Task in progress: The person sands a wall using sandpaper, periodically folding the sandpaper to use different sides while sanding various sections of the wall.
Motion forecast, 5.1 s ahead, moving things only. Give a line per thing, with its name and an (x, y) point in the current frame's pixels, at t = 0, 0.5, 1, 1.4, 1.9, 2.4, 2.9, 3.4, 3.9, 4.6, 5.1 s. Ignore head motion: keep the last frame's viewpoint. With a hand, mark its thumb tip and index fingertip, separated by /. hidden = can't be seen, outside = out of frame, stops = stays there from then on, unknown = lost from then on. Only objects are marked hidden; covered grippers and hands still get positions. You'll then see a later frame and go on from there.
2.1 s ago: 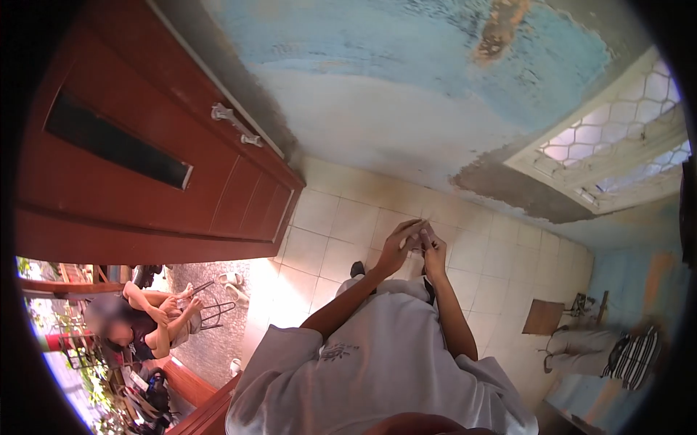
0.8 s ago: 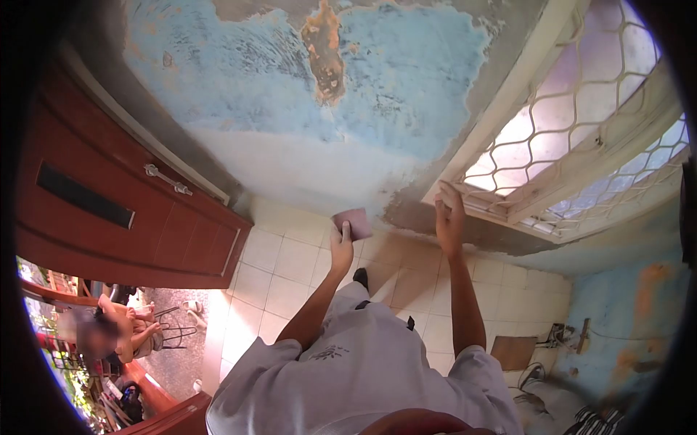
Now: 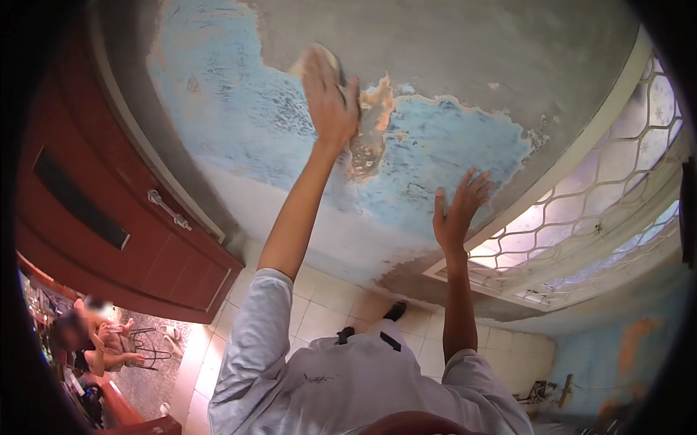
folded piece of sandpaper: (318, 64) (287, 51) (309, 81) (339, 82) (420, 129) (451, 88) (527, 109) (547, 131) (523, 188) (534, 147) (561, 61)
left hand: (349, 78)/(322, 54) (316, 57)/(292, 41) (332, 82)/(311, 70) (366, 97)/(348, 76) (425, 154)/(432, 127) (475, 123)/(469, 94) (544, 141)/(541, 107) (553, 155)/(553, 126) (524, 200)/(529, 174) (538, 167)/(547, 141) (577, 87)/(578, 55)

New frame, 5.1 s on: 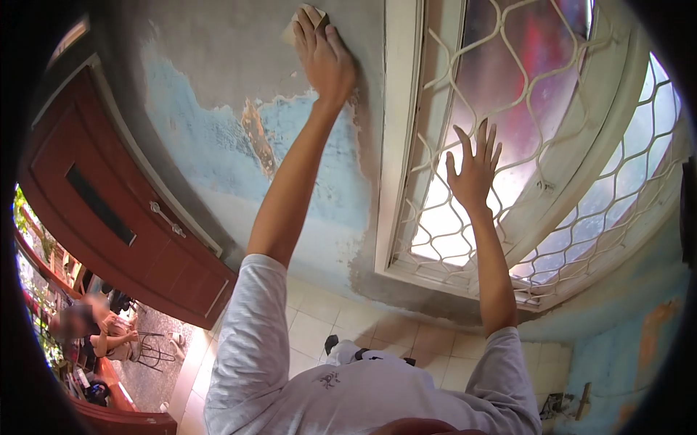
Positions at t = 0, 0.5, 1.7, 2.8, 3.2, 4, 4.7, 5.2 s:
folded piece of sandpaper: (306, 26) outside (363, 52) outside outside outside (366, 9) (337, 95)
left hand: (347, 31)/(331, 8) (374, 3)/outside (344, 49)/(355, 49) (241, 87)/(244, 66) unknown
right hand: (452, 153)/(458, 125) (452, 155)/(460, 124) (404, 129)/(429, 85) outside outside outside (331, 31)/(334, 0) (335, 106)/(346, 79)

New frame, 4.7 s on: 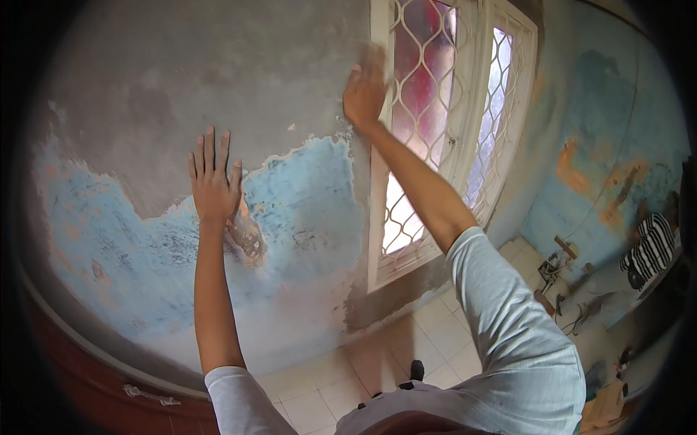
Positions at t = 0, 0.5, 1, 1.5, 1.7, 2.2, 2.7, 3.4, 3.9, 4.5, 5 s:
folded piece of sandpaper: (374, 60) (337, 135) (363, 175) (350, 275) (368, 306) (417, 296) (394, 293) (367, 201) (314, 175) (242, 204) (239, 235)
left hand: (236, 160)/(229, 132) (240, 167)/(227, 136) (254, 187)/(231, 154) (324, 278)/(305, 259) (365, 310)/(354, 300) (417, 298)/(411, 297) (395, 286)/(390, 290) (371, 202)/(358, 187) (328, 198)/(321, 171) (269, 199)/(243, 197) (255, 243)/(233, 232)
right hand: (333, 79)/(337, 52) (337, 145)/(343, 119) (347, 193)/(348, 170) (352, 281)/(342, 270) (375, 305)/(375, 307) (416, 299)/(411, 293) (429, 276)/(423, 267) (410, 227)/(411, 204) (397, 235)/(398, 212) (345, 251)/(348, 219) (297, 263)/(308, 228)

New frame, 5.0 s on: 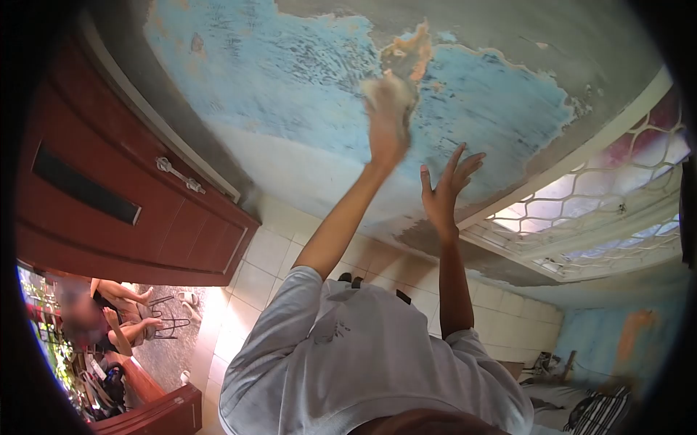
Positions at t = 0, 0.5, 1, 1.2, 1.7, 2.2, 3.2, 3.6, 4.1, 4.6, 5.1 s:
folded piece of sandpaper: (388, 91) (334, 101) (288, 81) (369, 112) (322, 106) (275, 88) (303, 89) (337, 103) (352, 111) (301, 95) (354, 245)
left hand: (398, 113)/(384, 84) (343, 114)/(331, 91) (328, 87)/(308, 68) (363, 116)/(347, 90) (344, 126)/(336, 106) (300, 89)/(279, 87) (328, 100)/(304, 84) (353, 124)/(343, 98) (353, 136)/(370, 114) (331, 106)/(311, 90) (348, 236)/(353, 230)
right hand: (423, 167)/(465, 146) (418, 162)/(455, 142) (423, 162)/(456, 144) (421, 160)/(455, 143) (414, 155)/(451, 139) (411, 163)/(444, 143) (410, 170)/(444, 147) (409, 172)/(443, 150) (411, 175)/(445, 151) (408, 172)/(445, 150) (365, 244)/(366, 239)

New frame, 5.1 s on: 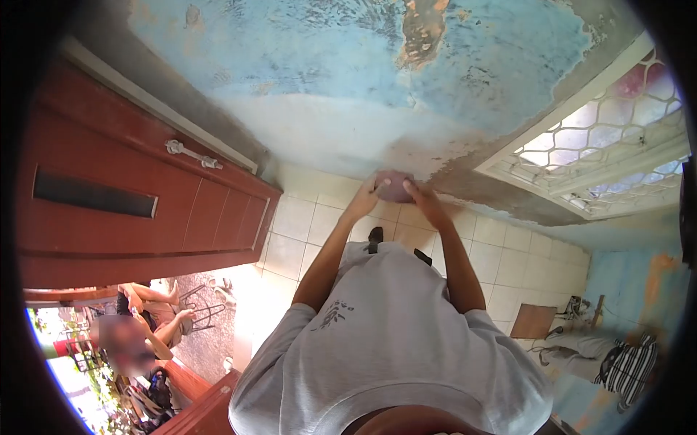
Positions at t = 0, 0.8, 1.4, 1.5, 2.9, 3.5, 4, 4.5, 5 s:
folded piece of sandpaper: (394, 186) (357, 257) (255, 200) (262, 178) hidden hidden hidden hidden hidden
left hand: (388, 177)/(390, 171) (359, 258)/(360, 238) (223, 217)/(229, 208) (220, 199)/(228, 191) (184, 36)/(171, 24) unknown
right hand: (405, 183)/(404, 180) (362, 256)/(355, 251) (255, 194)/(252, 194) (263, 174)/(261, 173) unknown

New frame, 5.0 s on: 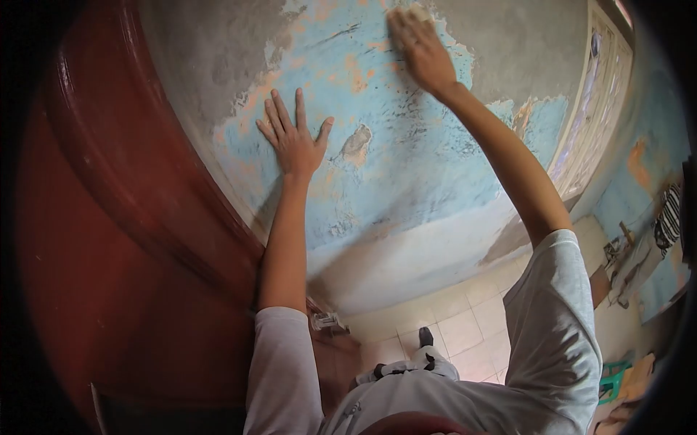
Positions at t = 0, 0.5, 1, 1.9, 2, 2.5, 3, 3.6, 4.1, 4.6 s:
folded piece of sandpaper: (408, 25) (431, 20) (398, 26) (377, 12) (399, 11) (410, 297) (503, 297) (462, 283) (382, 103) (329, 15)
left hand: (332, 120)/(299, 90) (337, 125)/(299, 89) (337, 130)/(300, 91) (327, 138)/(298, 102) (332, 143)/(297, 114) (406, 303)/(400, 294) (503, 303)/(493, 293) (467, 279)/(459, 275) (387, 112)/(379, 95) (351, 1)/outside
right hand: (402, 44)/(388, 14) (426, 39)/(416, 11) (401, 51)/(380, 20) (384, 32)/(354, 5) (386, 31)/outside (421, 297)/(413, 294) (506, 290)/(506, 287) (477, 280)/(477, 278) (477, 140)/(477, 119) (463, 129)/(458, 104)

